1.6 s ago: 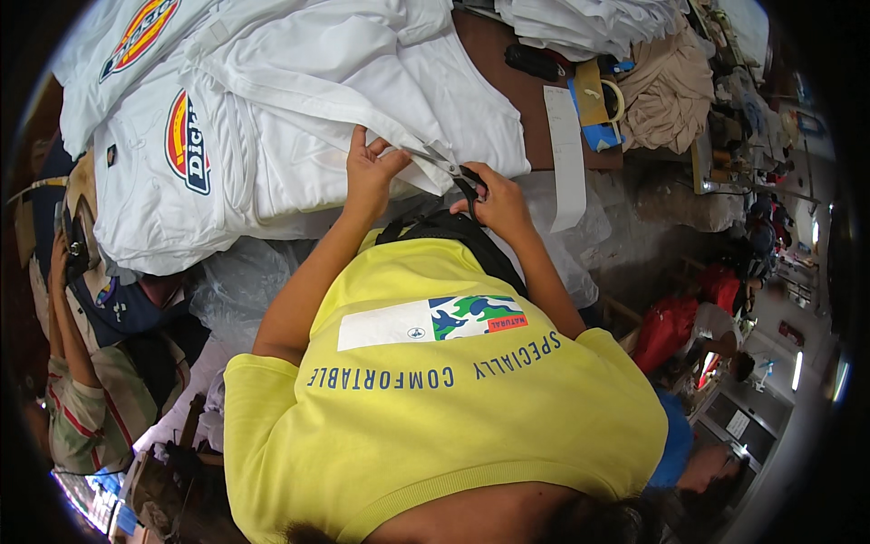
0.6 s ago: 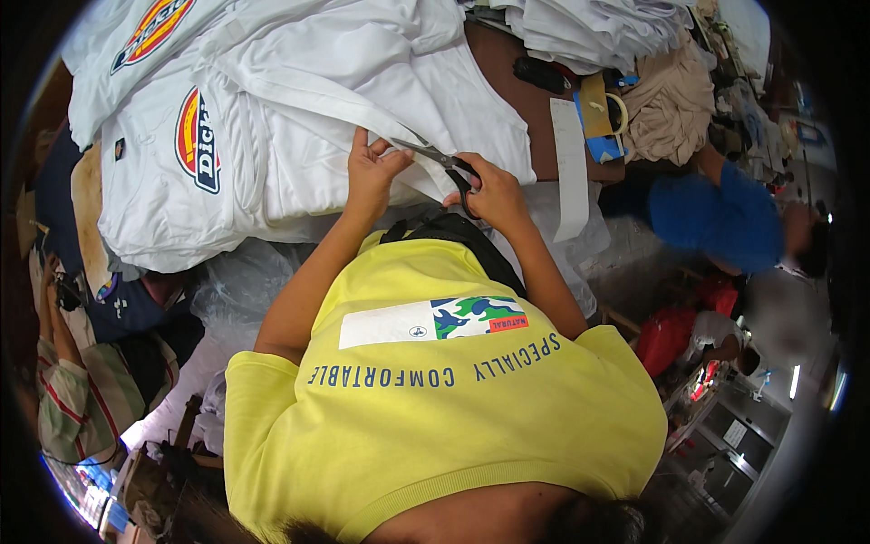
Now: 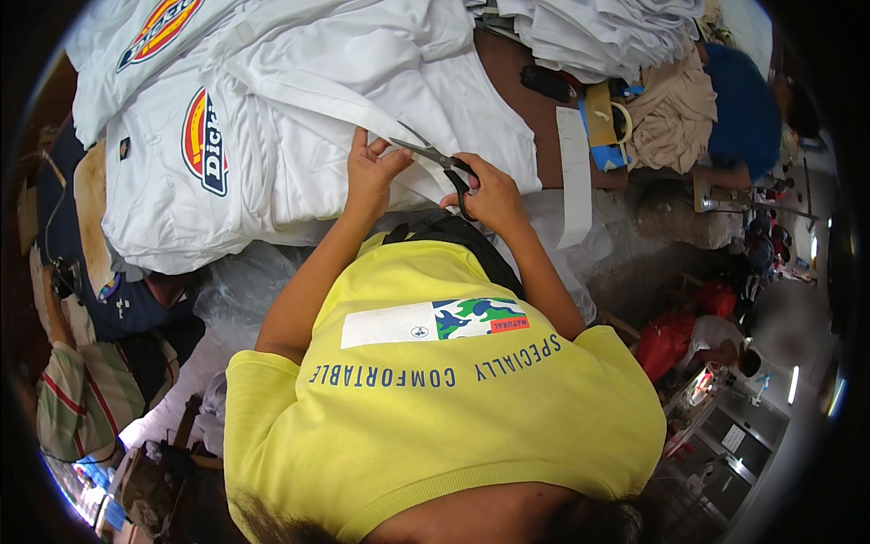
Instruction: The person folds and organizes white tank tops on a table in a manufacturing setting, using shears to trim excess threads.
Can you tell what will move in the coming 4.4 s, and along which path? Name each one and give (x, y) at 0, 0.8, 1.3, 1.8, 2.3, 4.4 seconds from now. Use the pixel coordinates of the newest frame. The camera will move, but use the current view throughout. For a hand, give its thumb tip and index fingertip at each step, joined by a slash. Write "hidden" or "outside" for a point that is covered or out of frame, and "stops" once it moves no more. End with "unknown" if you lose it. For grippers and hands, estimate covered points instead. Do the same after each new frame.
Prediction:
black-handled shears: (446, 162) (445, 163) (434, 154) (421, 142) (414, 135) (396, 123)
white tank top: (359, 72) (353, 67) (350, 63) (346, 56) (342, 44) (336, 32)
left hand: (408, 151)/(384, 116) (396, 142)/(374, 109) (390, 140)/(365, 104) (380, 134)/(355, 99) (368, 124)/(342, 91) (338, 105)/(319, 73)
right hand: (444, 202)/(460, 159) (440, 201)/(456, 163) (430, 194)/(447, 151) (418, 187)/(438, 140) (412, 177)/(430, 132) (388, 163)/(406, 120)

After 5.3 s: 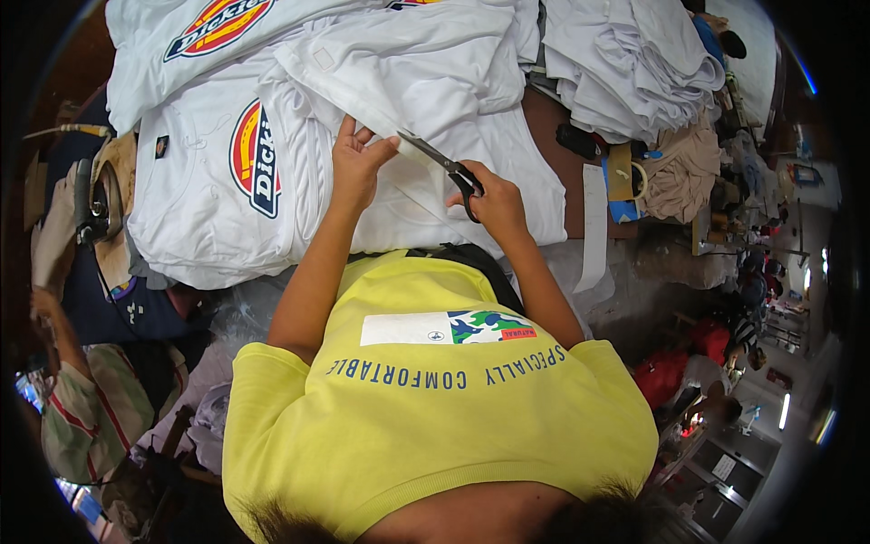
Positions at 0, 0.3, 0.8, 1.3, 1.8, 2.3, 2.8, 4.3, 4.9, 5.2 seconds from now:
black-handled shears: (453, 167) (447, 158) (454, 159) (462, 166) (462, 161) (451, 149) (444, 140) (443, 136) (436, 131) (448, 142)
left hand: (397, 140)/(372, 102) (407, 147)/(379, 101) (416, 147)/(384, 96) (411, 136)/(370, 87) (410, 129)/(368, 82) (410, 130)/(362, 86) (406, 127)/(356, 83) (403, 117)/(360, 72) (403, 119)/(356, 74) (394, 109)/(346, 71)
right hand: (450, 201)/(463, 165) (441, 199)/(463, 156) (448, 201)/(470, 158) (453, 201)/(473, 165) (450, 196)/(469, 160) (439, 189)/(462, 148) (436, 185)/(459, 140) (434, 176)/(456, 138) (428, 175)/(453, 131) (436, 176)/(456, 140)

